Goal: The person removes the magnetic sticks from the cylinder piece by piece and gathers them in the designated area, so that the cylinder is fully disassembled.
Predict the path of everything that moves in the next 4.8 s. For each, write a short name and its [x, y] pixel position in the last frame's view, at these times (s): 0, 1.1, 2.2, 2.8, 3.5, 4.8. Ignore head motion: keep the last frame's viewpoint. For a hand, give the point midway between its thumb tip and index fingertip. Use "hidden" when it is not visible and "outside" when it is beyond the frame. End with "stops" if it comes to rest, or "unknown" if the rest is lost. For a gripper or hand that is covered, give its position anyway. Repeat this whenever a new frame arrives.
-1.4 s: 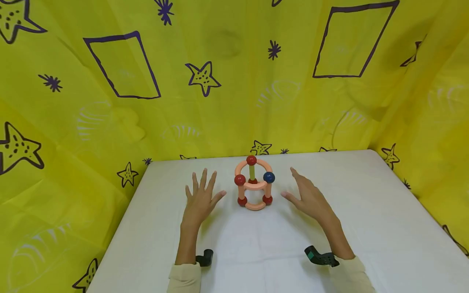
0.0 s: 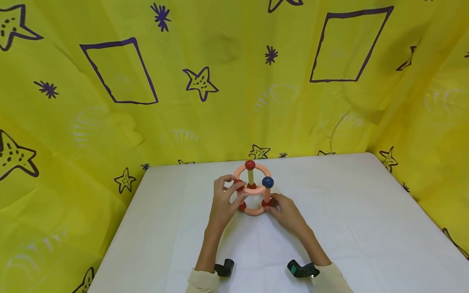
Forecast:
left hand: [251, 191] [265, 194] [266, 194] [266, 194] [266, 198] [259, 196]
right hand: [269, 202] [277, 185] [272, 186] stops

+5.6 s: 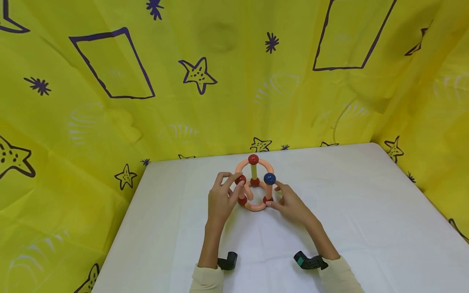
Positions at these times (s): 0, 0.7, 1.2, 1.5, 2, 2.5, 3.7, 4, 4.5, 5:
curved peach magnetic stick: [248, 191] [248, 191] [255, 194] [261, 196] [269, 193] stops
red magnetic ball: [240, 180] [240, 180] [246, 185] [251, 188] [258, 188] stops
left hand: [246, 179] [245, 180] [251, 185] [256, 189] [260, 189] stops
right hand: [273, 191] [268, 197] [272, 198] [275, 196] [279, 191] [284, 195] [267, 192] stops

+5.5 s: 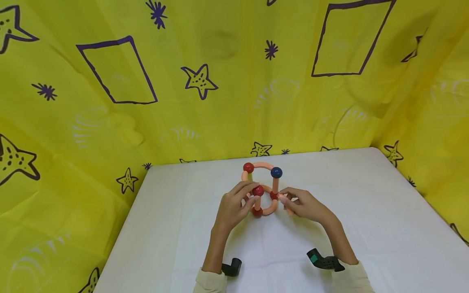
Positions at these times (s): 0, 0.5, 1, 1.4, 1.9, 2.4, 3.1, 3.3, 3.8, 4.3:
curved peach magnetic stick: [287, 204] [304, 198] [307, 199] stops
right hand: [283, 200] [305, 196] [311, 197] [310, 197] [311, 195] [310, 195] [307, 186] [297, 187] [284, 194] [279, 195]

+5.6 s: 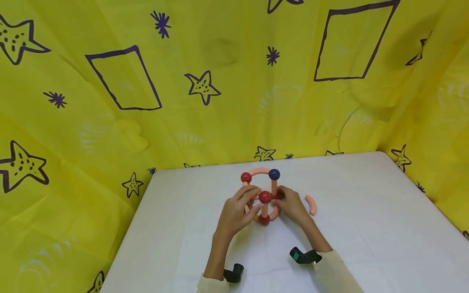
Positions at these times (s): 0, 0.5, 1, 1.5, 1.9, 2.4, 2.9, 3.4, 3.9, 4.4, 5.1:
curved peach magnetic stick: [247, 187] [253, 198] [253, 198] [252, 199] [252, 199] [254, 200] [253, 200] [253, 200] [253, 203] [250, 205] [246, 202]
left hand: [265, 199] [264, 200] [263, 200] [260, 201] [260, 202] [262, 202] [262, 202] [261, 202] [261, 203] [261, 209] [258, 209]

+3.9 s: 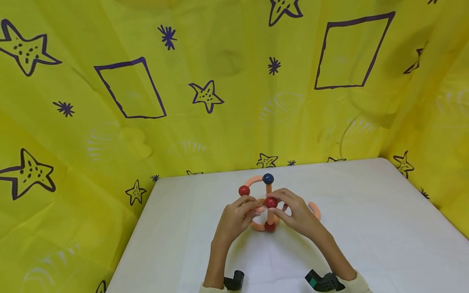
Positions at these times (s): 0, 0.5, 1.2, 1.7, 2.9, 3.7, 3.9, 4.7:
curved peach magnetic stick: [256, 209] [254, 211] [249, 208] [246, 203] stops
left hand: [264, 209] [264, 215] [262, 215] [267, 216] [277, 214] [277, 215] [276, 215] [274, 218]

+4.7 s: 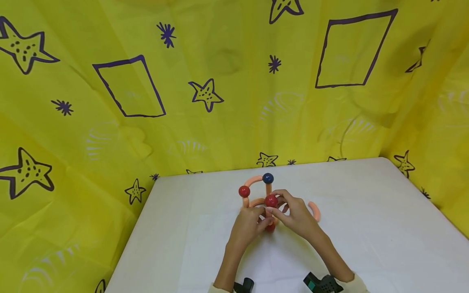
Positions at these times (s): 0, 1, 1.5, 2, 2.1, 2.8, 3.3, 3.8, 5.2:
red magnetic ball: [271, 201] [290, 182] [286, 175] [283, 174] stops
right hand: [274, 205] [291, 183] [289, 176] [286, 175] [286, 174] [287, 173] [290, 172] [297, 172] [270, 215]

